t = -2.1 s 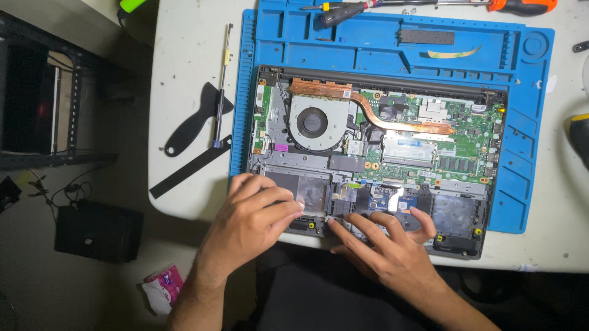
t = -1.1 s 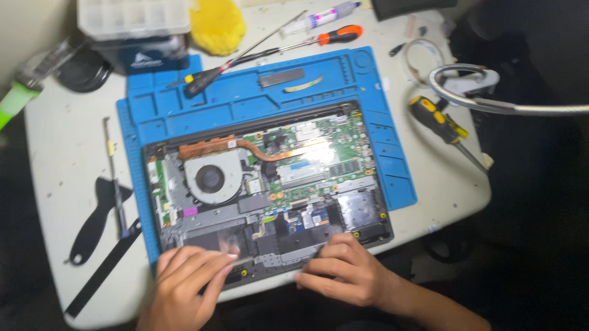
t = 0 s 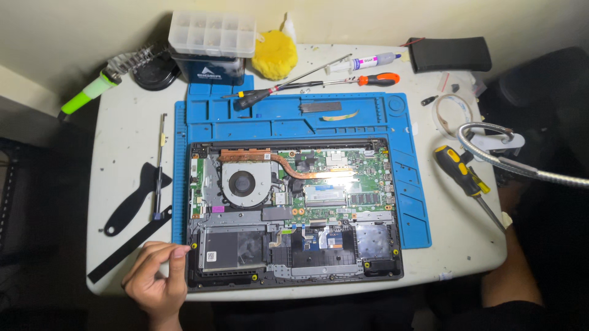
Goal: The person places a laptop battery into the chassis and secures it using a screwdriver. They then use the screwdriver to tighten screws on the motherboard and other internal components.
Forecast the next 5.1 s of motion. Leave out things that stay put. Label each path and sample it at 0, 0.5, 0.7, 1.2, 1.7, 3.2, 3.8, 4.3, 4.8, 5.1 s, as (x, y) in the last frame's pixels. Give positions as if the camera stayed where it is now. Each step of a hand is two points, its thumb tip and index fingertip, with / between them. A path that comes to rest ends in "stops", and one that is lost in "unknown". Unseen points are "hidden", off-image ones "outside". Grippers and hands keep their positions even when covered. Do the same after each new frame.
black Lenovo laptop battery: hidden hidden (529, 194) (586, 226) (455, 307) (335, 255) (330, 252) stops
left hand: (179, 245)/(187, 250) (181, 246)/(188, 254) (180, 250)/(188, 256) (174, 253)/(181, 260) (203, 279)/(216, 267) (283, 274)/(278, 266) (274, 273)/(277, 266) (270, 273)/(276, 264) (250, 255)/(250, 243) (256, 268)/(250, 241)
right hand: (508, 179)/(524, 176) (506, 196)/(523, 193) (510, 210)/(546, 204) (559, 247)/outside outside/(469, 286) (368, 275)/(365, 236) (363, 272)/(353, 238) (361, 271)/(352, 239) (355, 270)/(349, 236) (353, 268)/(358, 232)

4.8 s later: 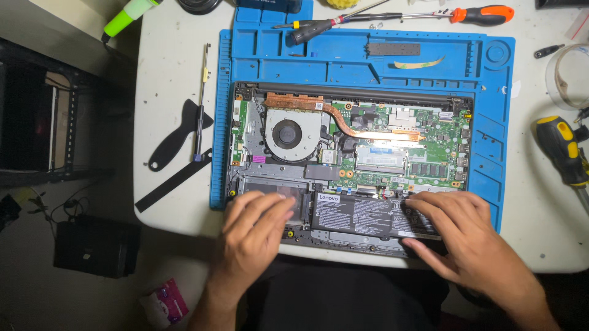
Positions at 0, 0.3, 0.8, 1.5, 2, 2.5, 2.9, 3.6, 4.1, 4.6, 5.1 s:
black Lenovo laptop battery: (377, 217) (377, 216) (397, 216) (383, 220) (383, 219) (380, 218) (376, 218) (376, 217) (375, 217) (377, 216) (381, 215)
left hand: (293, 209)/(295, 198) (296, 223)/(294, 195) (297, 229)/(292, 227) (290, 216)/(284, 219) (293, 216)/(287, 216) (294, 217)/(289, 216) (294, 215)/(289, 216) (296, 216)/(289, 215) (297, 218)/(291, 216) (299, 220)/(293, 221) (300, 223)/(292, 226)
right hand: (406, 243)/(406, 206) (399, 239)/(414, 203) (416, 241)/(452, 218) (405, 241)/(426, 218) (409, 243)/(410, 207) (406, 242)/(406, 207) (403, 240)/(401, 205) (399, 238)/(394, 206) (401, 239)/(394, 207) (366, 242)/(364, 215) (342, 234)/(338, 220)

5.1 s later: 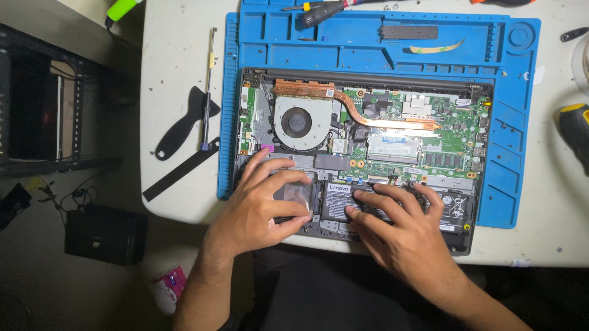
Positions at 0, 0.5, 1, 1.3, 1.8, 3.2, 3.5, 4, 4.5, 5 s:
left hand: (310, 215)/(302, 217) (288, 212)/(284, 202) (256, 219)/(259, 215) (292, 224)/(294, 218) (302, 220)/(304, 208) (290, 168)/(308, 164) (293, 176)/(309, 170) (297, 175)/(310, 171) (298, 215)/(303, 210) (292, 216)/(304, 214)
right hand: (354, 226)/(350, 212) (327, 243)/(319, 220) (320, 248)/(317, 224) (323, 247)/(316, 223) (392, 231)/(393, 216) (359, 231)/(379, 221) (358, 232)/(380, 219) (356, 229)/(374, 214) (356, 230)/(351, 199) (356, 228)/(349, 200)

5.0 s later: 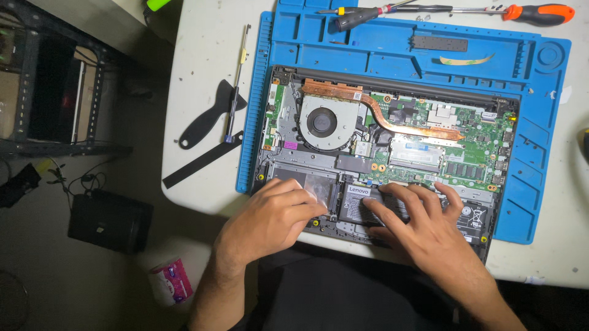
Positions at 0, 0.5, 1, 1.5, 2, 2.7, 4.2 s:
left hand: (311, 214)/(324, 212) (324, 213)/(323, 209) (326, 213)/(324, 210) (324, 215)/(324, 215) (325, 212)/(325, 213) (375, 221)/(374, 211) (387, 230)/(395, 220)
right hand: (374, 230)/(370, 202) (373, 224)/(373, 198) (371, 226)/(371, 199) (373, 226)/(375, 198) (373, 226)/(377, 200) (474, 243)/(475, 236) (480, 248)/(486, 229)

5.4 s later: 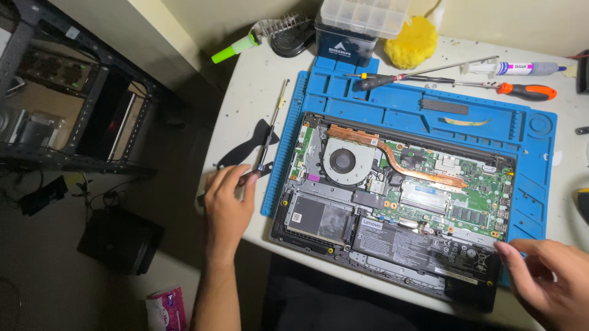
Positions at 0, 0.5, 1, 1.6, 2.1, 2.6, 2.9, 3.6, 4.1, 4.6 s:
precision screwdriver with blue cap: (272, 127) (279, 133) (368, 243) (341, 250) (340, 260) (309, 269) (318, 267) (326, 259) (366, 114) (311, 202)
left hand: (252, 175)/(250, 167) (269, 175)/(268, 173) (324, 256)/(328, 242) (340, 254)/(338, 251) (341, 264)/(338, 262) (298, 272)/(297, 268) (310, 268)/(309, 265) (332, 264)/(326, 249) (388, 125)/(373, 105) (320, 203)/(309, 183)
right hand: (498, 246)/(504, 251) (504, 255)/(506, 264) (444, 244)/(452, 233) (412, 267)/(408, 254) (404, 269)/(402, 269) (400, 270)/(405, 267) (398, 265)/(404, 268) (401, 253)/(396, 245) (389, 176)/(391, 169) (339, 231)/(341, 226)

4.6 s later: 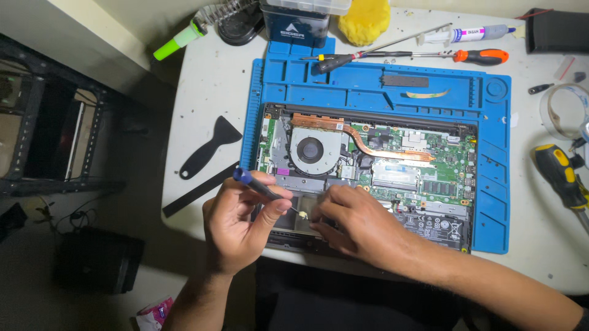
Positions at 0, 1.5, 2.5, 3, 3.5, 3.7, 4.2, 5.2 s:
precision screwdriver with blue cap: (281, 200) (233, 155) (271, 208) (265, 211) (276, 235) (274, 234) (280, 233) (274, 261)
left hand: (285, 203)/(271, 184) (224, 154)/(207, 142) (271, 210)/(255, 203) (266, 209)/(248, 205) (283, 235)/(264, 229) (280, 234)/(258, 229) (283, 232)/(279, 227) (253, 270)/(231, 266)
right hand: (313, 226)/(314, 220) (311, 168)/(304, 160) (316, 218)/(313, 210) (321, 217)/(318, 212) (328, 226)/(321, 215) (326, 223)/(323, 215) (337, 226)/(330, 223) (362, 235)/(374, 224)

